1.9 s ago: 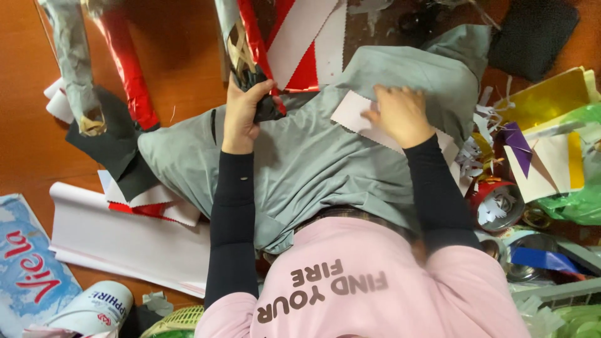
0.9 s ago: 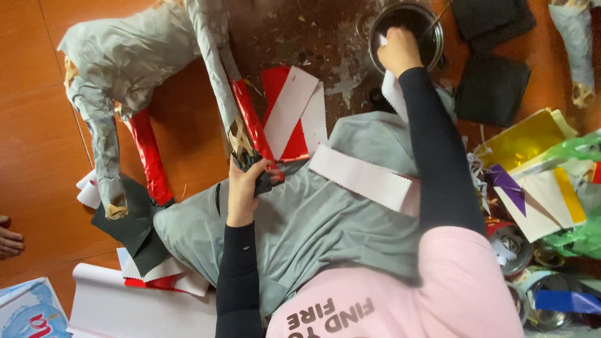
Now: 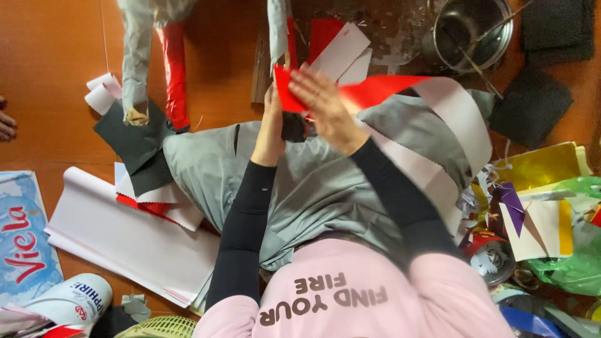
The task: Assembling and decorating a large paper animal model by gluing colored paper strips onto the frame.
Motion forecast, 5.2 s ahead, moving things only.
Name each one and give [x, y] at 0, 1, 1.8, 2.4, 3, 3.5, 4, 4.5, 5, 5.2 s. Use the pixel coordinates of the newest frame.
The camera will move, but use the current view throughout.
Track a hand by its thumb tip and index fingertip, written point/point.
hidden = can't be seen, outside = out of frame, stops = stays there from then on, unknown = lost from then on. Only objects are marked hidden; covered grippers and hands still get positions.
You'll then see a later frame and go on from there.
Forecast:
paper animal model: [278, 33] [279, 52] [278, 57] [275, 58] [280, 60] [284, 59] [286, 56] [286, 53] [274, 53] [277, 51]
red paper strip with white back: [399, 86] [360, 86] [369, 85] [353, 83] [354, 84] [350, 86] [347, 89] [247, 102] [354, 59] [329, 77]
left hand: [272, 88]/[280, 77] [267, 116]/[272, 119] [270, 114]/[269, 104] [299, 118]/[283, 102] [295, 114]/[286, 99] [275, 114]/[288, 106] [277, 126]/[240, 106] [242, 115]/[243, 108] [358, 93]/[348, 40] [284, 97]/[280, 86]
right hand: [307, 102]/[289, 85] [318, 121]/[309, 141] [305, 115]/[306, 111] [325, 122]/[315, 137] [334, 97]/[328, 76] [282, 97]/[305, 72] [280, 96]/[272, 86] [281, 96]/[273, 83] [300, 105]/[312, 92] [303, 91]/[299, 103]

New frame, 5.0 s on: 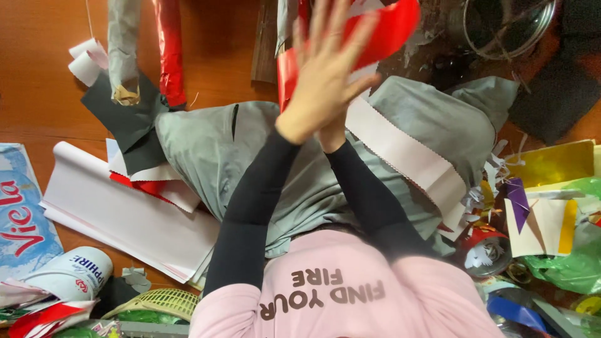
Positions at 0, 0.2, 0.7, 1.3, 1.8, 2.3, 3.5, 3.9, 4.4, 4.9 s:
paper animal model: [285, 23] [288, 22] [291, 8] [297, 4] outside [295, 0] outside [292, 3] [296, 11] [294, 0]
red paper strip with white back: [376, 36] [345, 56] [346, 51] [319, 14] outside [268, 31] [351, 50] [349, 48] [372, 40] [356, 44]
left hand: [377, 78]/[371, 15] [294, 76]/[290, 63] [304, 90]/[281, 57] [307, 91]/[254, 48] outside [277, 67]/[262, 45] [302, 58]/[280, 37] [304, 66]/[284, 43] [317, 66]/[284, 21] [314, 73]/[276, 30]
right hand: [311, 85]/[325, 71] [316, 70]/[310, 83] [325, 78]/[316, 86] [295, 51]/[284, 54] [288, 58]/[303, 27] [284, 59]/[283, 44] [306, 46]/[307, 43] [316, 78]/[308, 92] outside [288, 25]/[284, 32]

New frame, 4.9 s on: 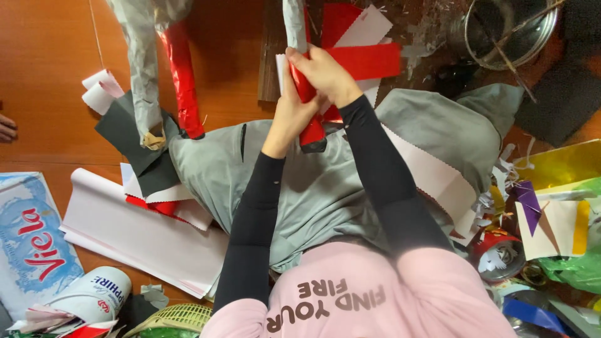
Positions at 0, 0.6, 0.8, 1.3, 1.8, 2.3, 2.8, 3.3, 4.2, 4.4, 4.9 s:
paper animal model: [295, 26] outside outside outside outside outside outside outside outside outside outside
red paper strip with white back: [357, 62] [256, 48] outside [333, 27] [304, 42] [272, 41] [293, 60] [330, 0] outside outside outside
thin wooden glue brush: [506, 62] [506, 62] [506, 62] [506, 62] [506, 62] [506, 62] [506, 62] [506, 62] [506, 62] [506, 62] [529, 76]
left hand: [318, 92]/[279, 55] [244, 32]/[190, 13] outside [308, 57]/[286, 37] [306, 67]/[285, 42] [318, 88]/[273, 32] outside [302, 27]/[283, 8] [291, 12]/outside outside outside
right hand: [290, 50]/[287, 55] [303, 51]/[287, 49] [291, 78]/[315, 47] [319, 52]/[309, 58] [328, 65]/[317, 65] [294, 16]/[279, 19] [273, 37]/outside [319, 14]/[313, 21] outside outside [523, 92]/[529, 76]

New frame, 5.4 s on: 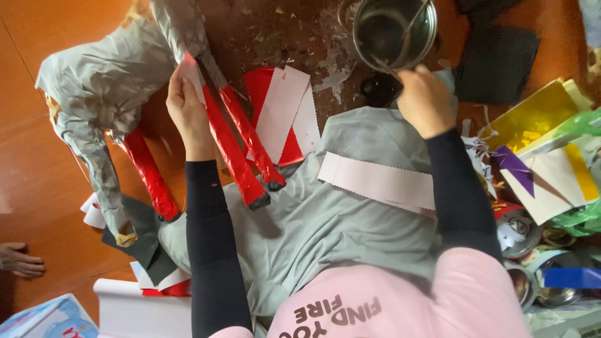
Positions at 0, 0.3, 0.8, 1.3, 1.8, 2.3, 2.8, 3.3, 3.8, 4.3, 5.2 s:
paper animal model: [127, 66] [114, 68] [101, 79] [111, 75] [117, 73] [116, 74] [116, 71] [115, 73] [115, 73] [115, 73] [148, 154]
red paper strip with white back: [193, 77] [190, 80] [187, 82] [190, 83] [213, 82] [212, 80] [205, 91] [226, 121] [226, 121] [226, 121] hidden
thin wooden glue brush: [387, 68] [295, 57] [231, 106] [376, 77] stops
left hand: [185, 78]/[187, 63] [179, 82]/[178, 63] [197, 104]/[177, 65] [198, 101]/[180, 65] [171, 77]/[182, 61] [216, 88]/[189, 77] [219, 104]/[171, 80] [162, 244]/[167, 230] [167, 245]/[169, 235] [143, 249]/[153, 235] [210, 205]/[196, 184]
right hand: [407, 87]/[404, 81] [351, 105]/[339, 93] [263, 124]/[251, 115] [341, 72]/[333, 65] [229, 103]/[225, 108] [223, 86]/[216, 91] [186, 73]/[182, 75] [239, 38]/[231, 17] [227, 47]/[219, 22] [247, 34]/[234, 32] [315, 95]/[335, 53]

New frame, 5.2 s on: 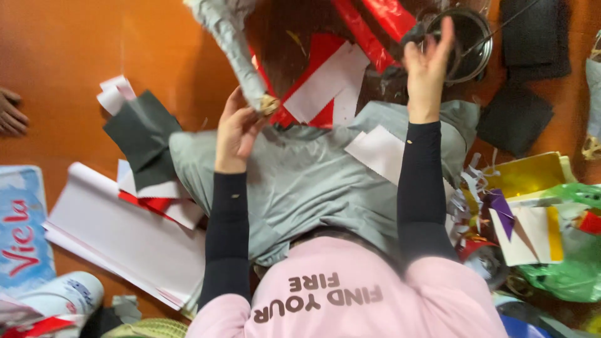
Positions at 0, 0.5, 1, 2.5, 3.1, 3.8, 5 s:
paper animal model: [225, 23] [260, 54] [249, 59] outside stops
left hand: [251, 110]/[244, 85] [258, 92]/[252, 83] [283, 98]/[257, 80] [345, 192]/[348, 190] [342, 186]/[343, 185] [345, 172]/[347, 170] [341, 169]/[342, 168]
right hand: [408, 52]/[440, 24] [314, 92]/[310, 80] [273, 94]/[281, 77] [425, 106]/[440, 84] [474, 189]/[477, 185] [460, 218]/[468, 216] [478, 248]/[476, 247]

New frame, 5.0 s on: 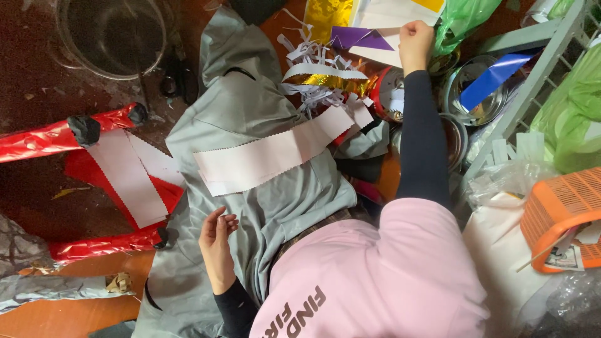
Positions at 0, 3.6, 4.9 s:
green plastic bag: [465, 21] outside hidden
left hand: [220, 218]/[225, 209] [308, 199]/[319, 195] [302, 198]/[316, 189]
right hand: [404, 25]/[403, 28] outside unknown

